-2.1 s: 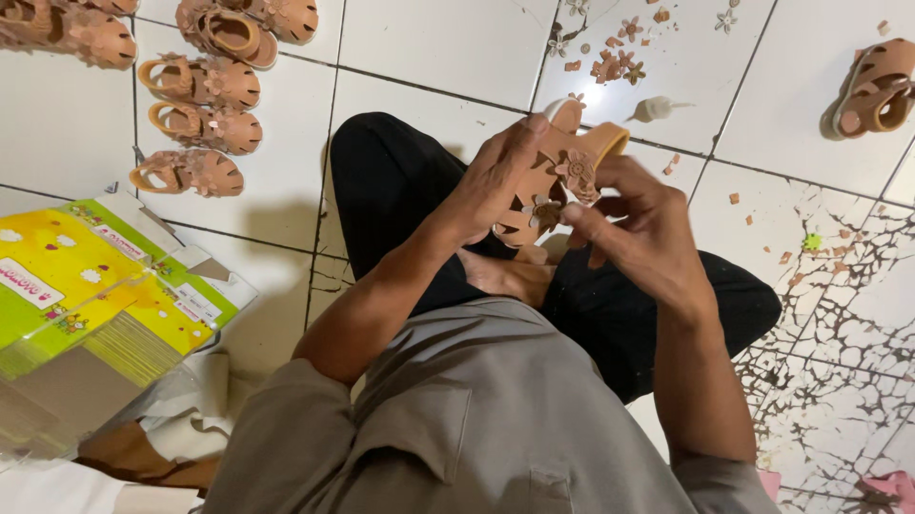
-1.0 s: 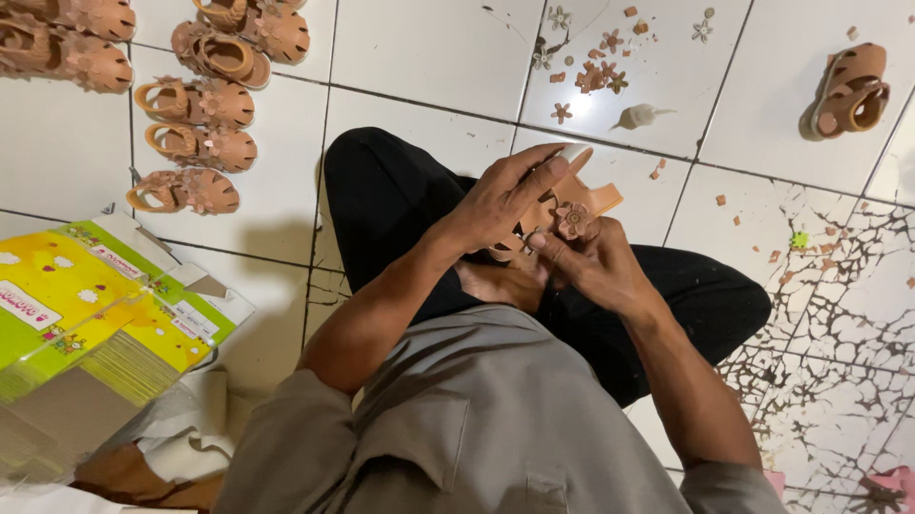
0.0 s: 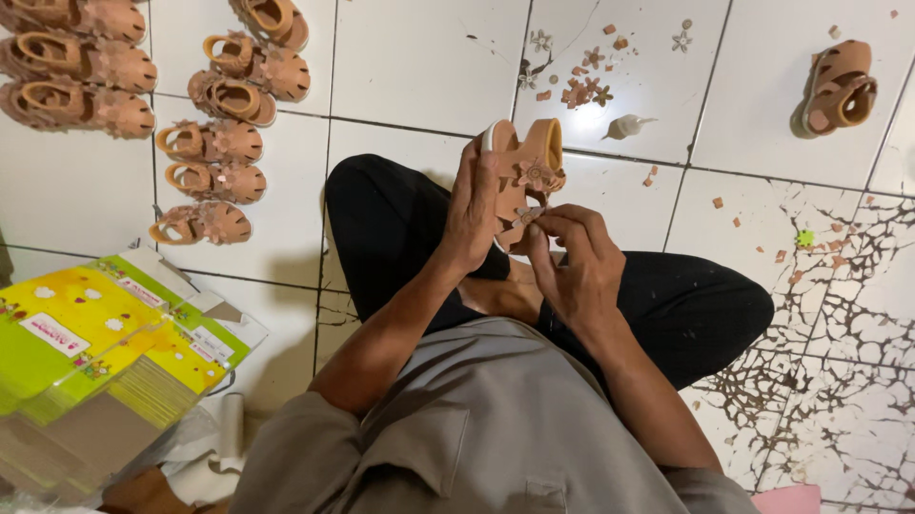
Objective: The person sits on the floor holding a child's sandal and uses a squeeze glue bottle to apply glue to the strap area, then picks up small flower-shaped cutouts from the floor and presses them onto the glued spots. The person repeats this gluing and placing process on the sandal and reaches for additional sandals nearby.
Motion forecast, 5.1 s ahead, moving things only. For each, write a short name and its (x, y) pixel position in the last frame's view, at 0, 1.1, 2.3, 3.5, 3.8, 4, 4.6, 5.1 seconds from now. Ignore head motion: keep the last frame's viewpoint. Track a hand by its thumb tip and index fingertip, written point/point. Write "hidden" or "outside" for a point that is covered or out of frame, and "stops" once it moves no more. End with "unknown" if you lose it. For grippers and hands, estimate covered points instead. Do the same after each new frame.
tan child's sandal: (522, 183) (506, 167) (525, 158) (526, 165) stops
white squeeze glue bottle: (623, 127) (642, 122) (609, 232) stops
left hand: (484, 157)/(505, 139) (490, 208)/(479, 156) (508, 207)/(497, 158) (510, 211)/(498, 166) stops
right hand: (536, 226)/(545, 222) (615, 137)/(654, 119) (610, 236)/(632, 219) (611, 232)/(635, 223) (609, 234)/(628, 221) stops

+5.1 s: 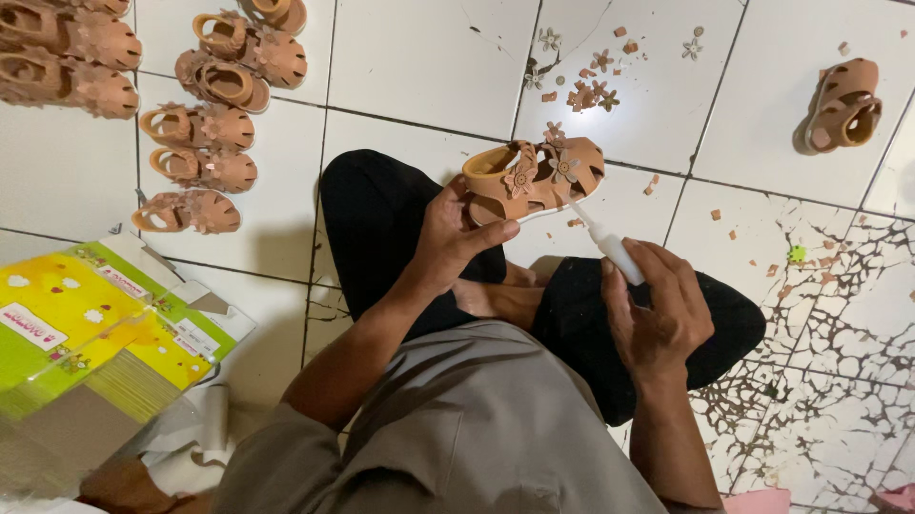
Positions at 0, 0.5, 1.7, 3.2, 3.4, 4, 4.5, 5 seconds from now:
tan child's sandal: (533, 180) (524, 171) (482, 121) (524, 167) (524, 165) (528, 173) (508, 221) (513, 230)
white squeeze glue bottle: (616, 254) (647, 247) (637, 121) stops
small tan flower cutout: (553, 131) (553, 131) (553, 131) (543, 185) (542, 185) (544, 194) (505, 234) hidden
left hand: (512, 226)/(502, 174) (502, 219)/(494, 169) (461, 184)/(445, 142) (510, 219)/(495, 159) (510, 217)/(493, 160) (498, 220)/(492, 173) (493, 169)/(511, 161) (514, 178)/(518, 182)
right hand: (611, 252)/(631, 242) (637, 251)/(656, 238) (568, 136)/(579, 128) (548, 192)/(550, 192) (549, 189)/(551, 192) (558, 198)/(564, 213) (542, 221)/(538, 196) (508, 246)/(511, 251)

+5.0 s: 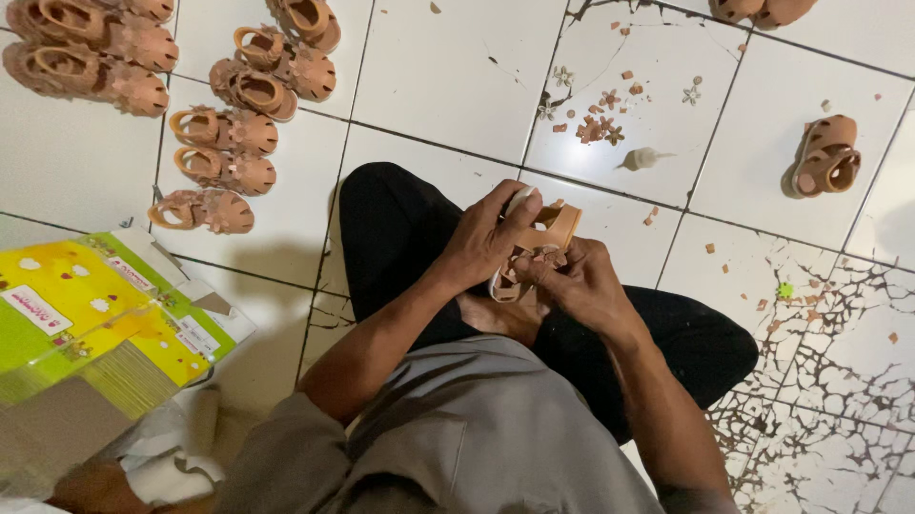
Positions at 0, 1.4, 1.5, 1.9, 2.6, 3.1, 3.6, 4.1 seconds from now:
tan child's sandal: (532, 246) (536, 239) (537, 239) (521, 225) (449, 181) (259, 108) (252, 131) (252, 131)
left hand: (533, 198)/(532, 204) (540, 185)/(526, 204) (537, 185)/(526, 197) (488, 170)/(518, 182) (389, 159)/(407, 156) (224, 93)/(199, 84) (486, 161)/(477, 122) (568, 212)/(568, 187)
right hand: (521, 262)/(523, 268) (560, 252)/(576, 219) (545, 258)/(540, 226) (573, 251)/(584, 224) (521, 245)/(540, 205) (530, 242)/(541, 216) (654, 236)/(672, 220) (813, 188)/(816, 194)

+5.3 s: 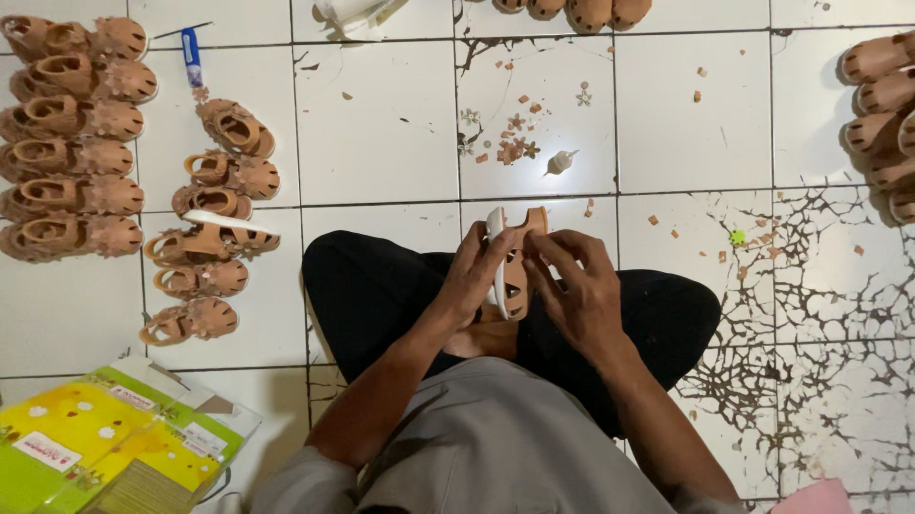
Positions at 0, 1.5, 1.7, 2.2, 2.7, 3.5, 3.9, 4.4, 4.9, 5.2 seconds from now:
tan child's sandal: (513, 263) (499, 263) (501, 263) (507, 272) (506, 271) (502, 282) (492, 262) (477, 226) (469, 202) (477, 208)
white squeeze glue bottle: (560, 163) (560, 163) (560, 163) (560, 163) (560, 163) (560, 163) (560, 163) (566, 163) (565, 235) (575, 268)
left hand: (505, 231)/(507, 233) (491, 218)/(493, 226) (493, 222)/(496, 227) (506, 236)/(509, 245) (517, 255)/(509, 248) (480, 245)/(495, 230) (451, 216)/(491, 220) (439, 185)/(473, 178) (425, 172)/(480, 170) (429, 187)/(479, 180)
right hand: (527, 263)/(536, 237) (541, 281)/(549, 267) (533, 283)/(533, 259) (540, 271)/(553, 251) (537, 264)/(553, 249) (503, 261)/(521, 254) (555, 220)/(564, 211) (552, 156)/(569, 149) (566, 238)/(568, 228) (576, 267)/(596, 257)

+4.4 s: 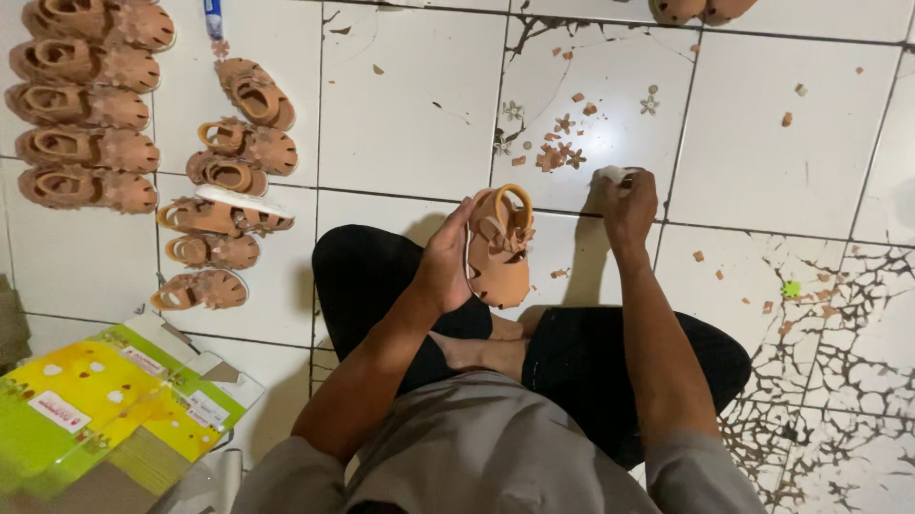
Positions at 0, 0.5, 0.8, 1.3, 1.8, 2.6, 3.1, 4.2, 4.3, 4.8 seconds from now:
tan child's sandal: (500, 246) (493, 224) (497, 237) (499, 236) (503, 237) (505, 239) (504, 239) (498, 240) (496, 240) (466, 228)
white squeeze glue bottle: (615, 178) (593, 288) (591, 351) (571, 352) (570, 352) (569, 352) (572, 350) (572, 347) (579, 343) (644, 203)
left hand: (464, 202)/(504, 197) (450, 190)/(513, 194) (452, 209)/(509, 208) (454, 213)/(493, 203) (456, 214)/(495, 204) (459, 215)/(502, 207) (458, 216)/(502, 206) (453, 217)/(498, 209) (452, 217)/(497, 211) (426, 204)/(473, 195)
right hand: (600, 168)/(622, 163) (596, 292)/(601, 279) (601, 342)/(626, 344) (579, 338)/(593, 335) (578, 340)/(588, 335) (579, 341)/(606, 362) (579, 335)/(596, 340) (580, 338)/(603, 341) (591, 337)/(613, 329) (634, 204)/(649, 202)

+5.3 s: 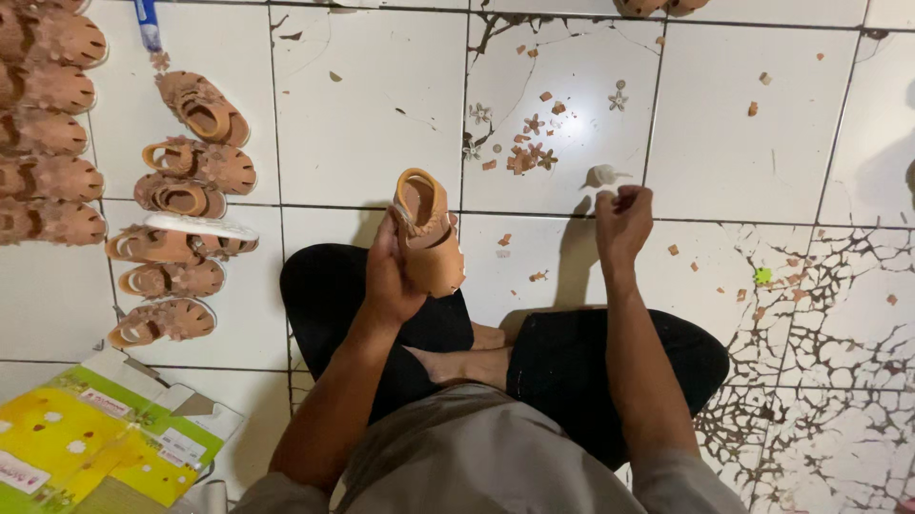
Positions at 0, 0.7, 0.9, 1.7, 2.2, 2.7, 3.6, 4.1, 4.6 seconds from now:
tan child's sandal: (427, 233) (428, 239) (427, 241) (462, 252) (472, 261) (471, 266) (471, 270) (491, 300) (501, 305)
small tan flower cutout: hidden hidden hidden (540, 281) (483, 314) (482, 304) (484, 300) hidden hidden
left hand: (389, 212)/(432, 203) (391, 217)/(434, 210) (387, 221)/(431, 212) (419, 229)/(465, 222) (425, 242)/(465, 230) (424, 246)/(464, 235) (426, 248)/(471, 237) (463, 253)/(501, 261) (482, 255)/(514, 280)
right hand: (596, 192)/(613, 190) (541, 178)/(546, 171) (540, 172)/(547, 174) (552, 284)/(545, 280) (498, 321)/(503, 315) (496, 313)/(500, 313) (514, 306)/(520, 314) (495, 335)/(497, 320) (501, 331)/(505, 334)

